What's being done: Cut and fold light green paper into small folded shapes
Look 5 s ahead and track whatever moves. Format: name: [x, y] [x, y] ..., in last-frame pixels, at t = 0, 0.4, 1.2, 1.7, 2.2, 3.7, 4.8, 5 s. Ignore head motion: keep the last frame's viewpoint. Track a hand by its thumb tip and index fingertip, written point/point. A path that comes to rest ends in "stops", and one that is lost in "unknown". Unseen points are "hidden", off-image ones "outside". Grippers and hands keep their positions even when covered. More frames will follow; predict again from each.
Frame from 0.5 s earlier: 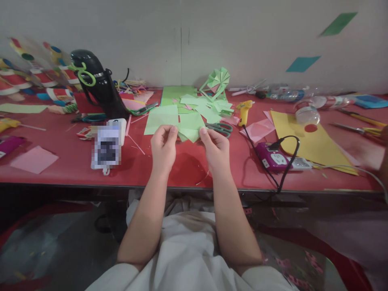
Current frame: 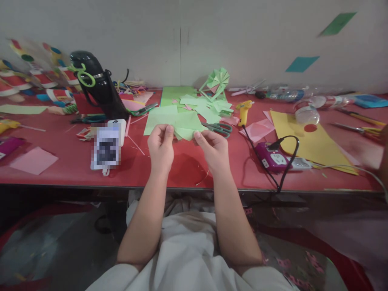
creased light green origami paper: [186, 126] [179, 124] [190, 128] [188, 129] [183, 132] [193, 144] [192, 141] [194, 139]
left hand: [173, 124]/[173, 131] [165, 122]/[167, 129] [179, 124]/[177, 124] [176, 127]/[174, 125] [179, 130]/[177, 126] [187, 136]/[188, 134] [183, 135]/[186, 130] [184, 135]/[187, 130]
right hand: [194, 132]/[193, 139] [197, 130]/[193, 134] [188, 137]/[190, 146] [186, 138]/[191, 149] [191, 134]/[191, 138] [188, 139]/[189, 138] [195, 137]/[194, 136] [193, 135]/[198, 128]

